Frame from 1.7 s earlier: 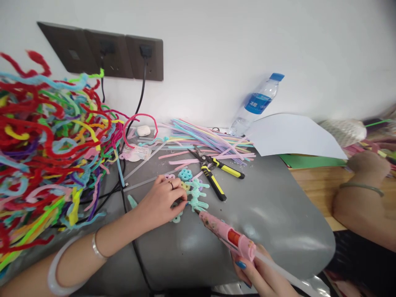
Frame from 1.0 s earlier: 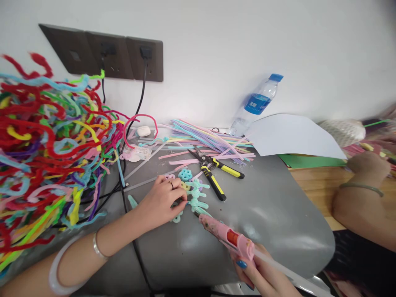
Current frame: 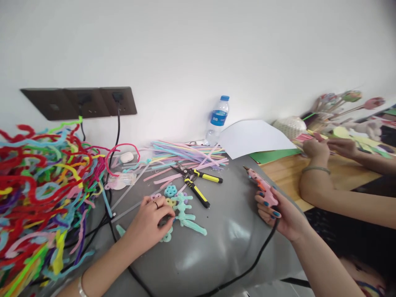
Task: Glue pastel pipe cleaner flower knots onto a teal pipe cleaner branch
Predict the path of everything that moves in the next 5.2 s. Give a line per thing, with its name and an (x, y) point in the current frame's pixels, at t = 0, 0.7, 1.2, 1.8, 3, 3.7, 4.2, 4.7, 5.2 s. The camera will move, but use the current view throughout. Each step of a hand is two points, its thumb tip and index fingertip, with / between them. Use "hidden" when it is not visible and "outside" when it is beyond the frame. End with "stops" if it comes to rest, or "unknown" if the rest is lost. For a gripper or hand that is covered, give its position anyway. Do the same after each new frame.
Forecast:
pink hot glue gun: (265, 191) (254, 188) stops
teal pipe cleaner branch: (182, 210) (182, 210) (192, 224) (195, 208) stops
teal pipe cleaner leaf: (121, 231) (121, 231) (121, 231) (121, 231) (160, 216) (178, 222) (189, 221) (189, 223) (187, 224)
left hand: (169, 214)/(173, 218) (169, 217)/(174, 222) (175, 225)/(180, 232) (183, 206)/(187, 211) (165, 219)/(152, 222) (167, 231)/(171, 235) (177, 225)/(185, 221) stops
right hand: (265, 185)/(264, 198) (255, 202)/(264, 213) (206, 204)/(206, 200) (217, 190)/(218, 189) (211, 197)/(213, 201) (212, 197)/(214, 200) (213, 198)/(211, 199) (203, 211)/(197, 213) (206, 217)/(204, 222)

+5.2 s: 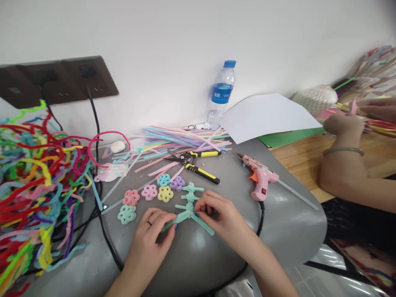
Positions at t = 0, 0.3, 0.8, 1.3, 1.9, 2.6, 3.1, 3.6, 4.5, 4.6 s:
teal pipe cleaner branch: (190, 201) (190, 202) (190, 202) (191, 203) (191, 203) (191, 201) (189, 194) (189, 191) stops
teal pipe cleaner leaf: (179, 219) (180, 219) (181, 219) (183, 218) (181, 217) (179, 215) (173, 209) (174, 206) (175, 201) (175, 200)
left hand: (169, 221)/(177, 219) (170, 222)/(180, 217) (169, 222)/(182, 215) (170, 225)/(184, 220) (170, 225)/(184, 220) (168, 224)/(184, 216) (165, 218)/(181, 208) (164, 218)/(181, 204) (164, 209)/(181, 202) (166, 208)/(180, 203)
right hand: (200, 211)/(198, 217) (201, 213)/(200, 219) (203, 215)/(203, 219) (204, 214)/(203, 219) (202, 214)/(202, 219) (202, 212)/(201, 217) (197, 204)/(196, 208) (197, 201)/(195, 204) stops

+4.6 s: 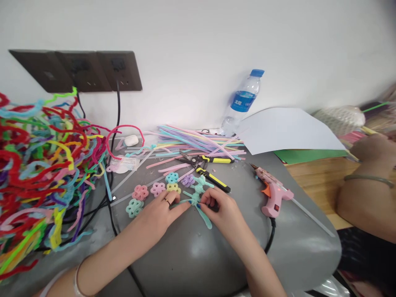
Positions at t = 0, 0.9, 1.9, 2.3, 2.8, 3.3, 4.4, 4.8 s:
right hand: (205, 204)/(204, 207) (207, 227)/(204, 220) (210, 218)/(202, 219) (208, 217)/(200, 217) stops

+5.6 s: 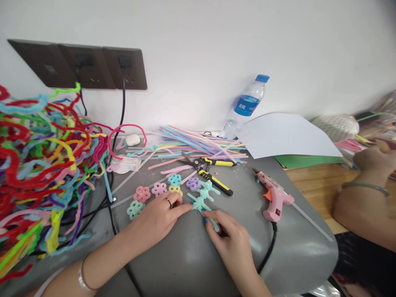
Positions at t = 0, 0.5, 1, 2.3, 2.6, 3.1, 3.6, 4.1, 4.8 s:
right hand: (211, 219)/(203, 217) (211, 219)/(203, 218) (211, 219)/(205, 217) (210, 218)/(203, 218) (209, 216)/(203, 217) (209, 218)/(205, 215) (210, 214)/(206, 216) (210, 212)/(212, 214) (225, 196)/(220, 194)

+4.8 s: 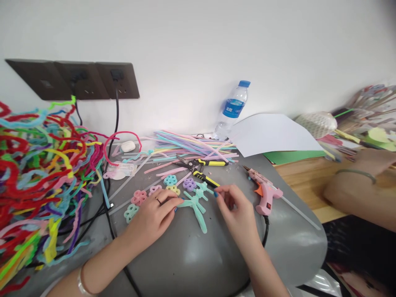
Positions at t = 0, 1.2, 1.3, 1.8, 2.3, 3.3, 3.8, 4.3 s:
black and yellow pliers: (197, 168) (227, 177) (218, 200) (257, 199) (222, 218) (215, 213) stops
left hand: (171, 205)/(184, 203) (172, 204)/(185, 194) (172, 203)/(186, 194) (172, 196)/(185, 189) (175, 197)/(189, 189) (172, 196)/(187, 188) (172, 196)/(187, 188) (165, 188)/(180, 182)
right hand: (218, 194)/(213, 193) (235, 202)/(227, 198) (236, 217)/(225, 216) (239, 221)/(225, 218) (220, 236)/(220, 243) (217, 233)/(232, 250) (219, 232)/(232, 248) (219, 231)/(238, 244)

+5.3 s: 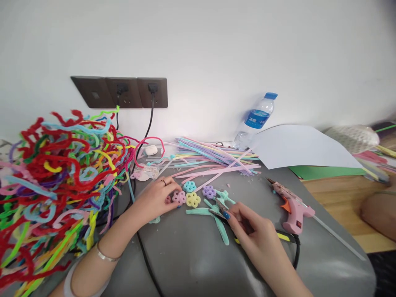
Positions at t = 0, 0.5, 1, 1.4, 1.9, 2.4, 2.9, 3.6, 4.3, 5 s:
black and yellow pliers: (226, 214) (250, 229) stops
light pink pipe cleaner flower: (179, 197) (178, 190) (191, 210) (192, 208) (162, 176) (152, 166) (152, 167) (174, 191) (178, 199) (189, 221)
mint green pipe cleaner flower: (155, 219) (155, 219) (155, 219) (155, 219) (155, 219) (155, 219) (150, 218) (190, 200) (184, 242) (184, 242)
left hand: (176, 201)/(180, 193) (179, 195)/(177, 188) (195, 219)/(194, 206) (194, 209)/(193, 200) (167, 175)/(165, 170) (158, 168)/(151, 159) (156, 165)/(153, 161) (178, 189)/(173, 183) (183, 197)/(182, 193) (190, 214)/(186, 214)
right hand: (227, 213)/(235, 229) (209, 205)/(210, 211) (200, 213)/(198, 213) (211, 208)/(207, 209) (200, 193)/(193, 190) (186, 189)/(182, 180) (154, 221)/(147, 217) (190, 202)/(190, 195) (197, 224)/(190, 225) (237, 212)/(227, 212)

